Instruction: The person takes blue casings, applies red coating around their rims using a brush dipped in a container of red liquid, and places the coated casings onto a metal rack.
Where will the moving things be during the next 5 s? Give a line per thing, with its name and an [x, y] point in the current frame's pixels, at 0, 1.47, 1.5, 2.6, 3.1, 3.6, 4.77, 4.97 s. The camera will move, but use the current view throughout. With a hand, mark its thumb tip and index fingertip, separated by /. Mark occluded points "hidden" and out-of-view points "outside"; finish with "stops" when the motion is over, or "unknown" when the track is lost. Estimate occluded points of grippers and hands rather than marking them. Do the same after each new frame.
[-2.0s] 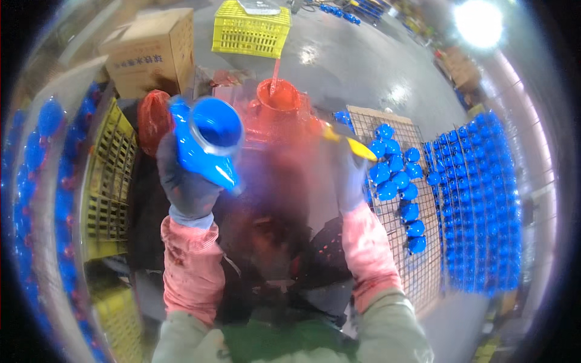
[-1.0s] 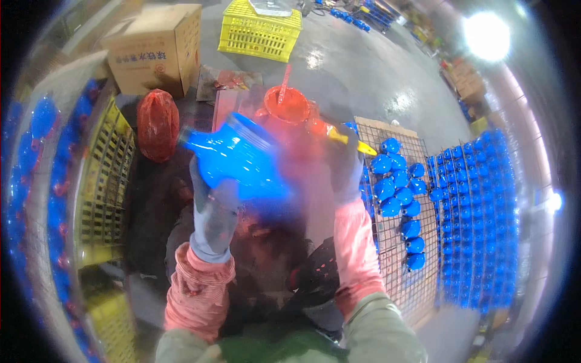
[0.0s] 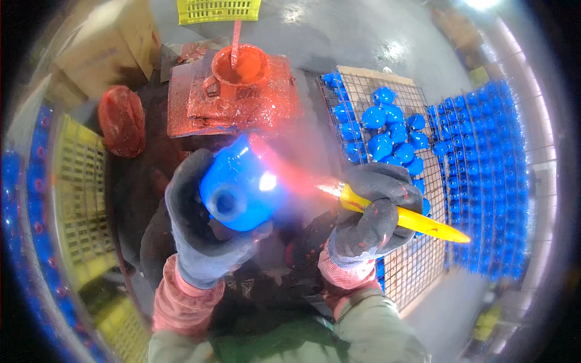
yellow-handled paintbrush: [368, 205] [332, 133] [335, 130] [281, 130] [330, 127] [329, 145] [338, 133] [336, 175]
blue casing: [243, 184] [280, 243] [277, 227] [231, 191] [255, 179] [266, 183] [268, 178] [240, 155]
left hand: [270, 231]/[204, 160] [228, 196]/[288, 185] [221, 192]/[277, 177] [215, 174]/[274, 178] [259, 178]/[244, 153] [271, 198]/[247, 160] [197, 160]/[268, 149] [205, 149]/[244, 132]
right hand: [374, 199]/[360, 178] [341, 127]/[322, 124] [344, 125]/[323, 120] [305, 128]/[281, 121] [364, 124]/[327, 114] [304, 141]/[313, 133] [348, 134]/[315, 143] [354, 171]/[326, 166]

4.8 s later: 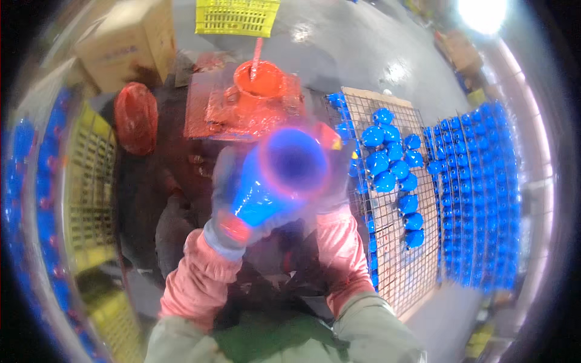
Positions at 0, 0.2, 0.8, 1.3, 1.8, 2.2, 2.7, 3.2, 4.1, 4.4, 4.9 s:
yellow-handled paintbrush: [337, 145] [334, 183] [354, 288] [382, 255] [420, 246] [395, 256] [395, 255] [393, 264] [405, 246] [339, 149] [281, 89]
blue casing: [278, 178] [253, 158] [264, 297] [145, 341] hidden hidden hidden hidden hidden hidden hidden
blue casing: [414, 239] [414, 239] [414, 239] [414, 239] [414, 239] [414, 239] [414, 239] [409, 251] [282, 198] [190, 162] [140, 140]
left hand: [218, 157]/[278, 154] [224, 150]/[257, 139] [267, 300]/[277, 302] [142, 358]/[123, 312] unknown
right hand: [345, 146]/[316, 154] [349, 180]/[325, 175] [363, 286]/[353, 279] [374, 257]/[375, 252] [401, 237]/[408, 227] [394, 250]/[400, 250] [395, 247]/[399, 252] [386, 255]/[389, 257] [384, 268]/[390, 233] [332, 151]/[332, 138] [276, 88]/[281, 83]

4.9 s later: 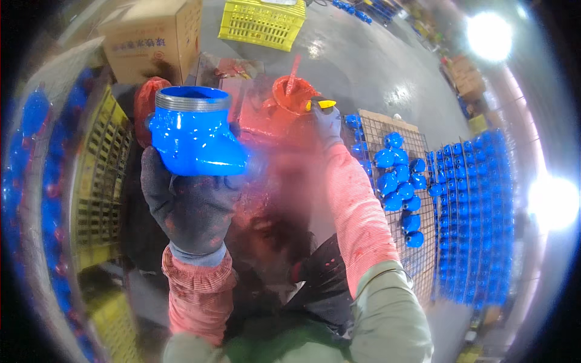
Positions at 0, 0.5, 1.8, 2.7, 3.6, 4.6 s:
yellow-handled paintbrush: [315, 105] [345, 125] [399, 204] [364, 167] [380, 160] [329, 154]
blue casing: [195, 134] [240, 147] [326, 181] [340, 206] [324, 184] [320, 189]
left hand: [143, 161]/[183, 122] [200, 171]/[207, 143] [318, 219]/[287, 163] [268, 189]/[329, 205] [310, 193]/[295, 159] [278, 181]/[328, 189]
right hand: [312, 104]/[315, 100] [344, 126]/[343, 121] [410, 207]/[405, 198] [372, 161]/[360, 156] [375, 156]/[357, 148] [332, 158]/[320, 147]

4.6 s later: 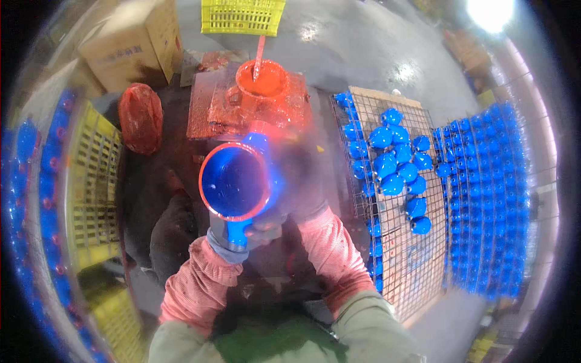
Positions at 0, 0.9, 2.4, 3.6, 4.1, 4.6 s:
yellow-handled paintbrush: [295, 138] [326, 153] [345, 220] [354, 297] [428, 257] [409, 252]
blue casing: [240, 183] [273, 185] [245, 165] [237, 317] hidden hidden
left hand: [227, 174]/[289, 178] [275, 193]/[256, 159] [201, 156]/[257, 144] [257, 324]/[223, 315] unknown
right hand: [296, 143]/[286, 131] [306, 146]/[313, 139] [369, 223]/[346, 209] [356, 301]/[364, 290] [429, 258]/[430, 247] [405, 241]/[411, 245]

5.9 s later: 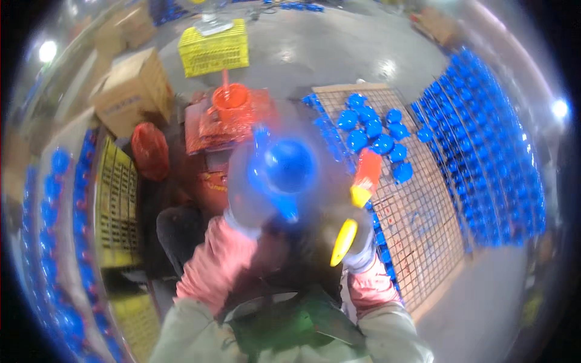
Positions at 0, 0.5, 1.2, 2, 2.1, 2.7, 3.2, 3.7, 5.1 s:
yellow-handled paintbrush: [358, 204] [258, 106] [267, 102] [264, 137] [264, 137] [258, 137] [266, 130] [258, 131] [260, 121]
blue casing: [283, 171] [178, 154] [181, 152] [243, 196] [244, 196] [240, 194] [221, 199] [237, 238] [255, 194]
left hand: [246, 161]/[272, 147] [136, 162]/[146, 141] [129, 165]/[150, 136] [230, 180]/[199, 144] [230, 180]/[199, 144] [211, 184]/[207, 163] [176, 160]/[223, 154] [218, 176]/[251, 184] [196, 157]/[217, 148]
right hand: [322, 231]/[328, 211] [263, 110]/[264, 108] [270, 100]/[271, 101] [272, 136]/[265, 131] [268, 137]/[262, 130] [267, 130]/[268, 134] [265, 125]/[260, 124] [270, 122]/[259, 120] [249, 124]/[258, 118]

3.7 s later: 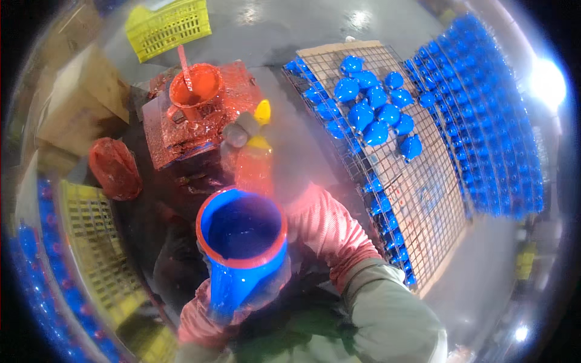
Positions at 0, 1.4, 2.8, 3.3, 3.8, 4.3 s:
yellow-handled paintbrush: [259, 145] [259, 125] [273, 133] [236, 159] [285, 112] [318, 227]
blue casing: [241, 245] [216, 205] [233, 204] [232, 234] [211, 197] [194, 216]
left hand: [212, 216]/[257, 209] [174, 205]/[200, 176] [210, 200]/[216, 178] [221, 203]/[270, 191] [143, 198]/[200, 161] [189, 238]/[179, 197]
right hand: [277, 128]/[259, 127] [242, 134]/[252, 118] [278, 117]/[278, 121] [269, 130]/[245, 130] [305, 107]/[280, 122] [339, 228]/[314, 210]

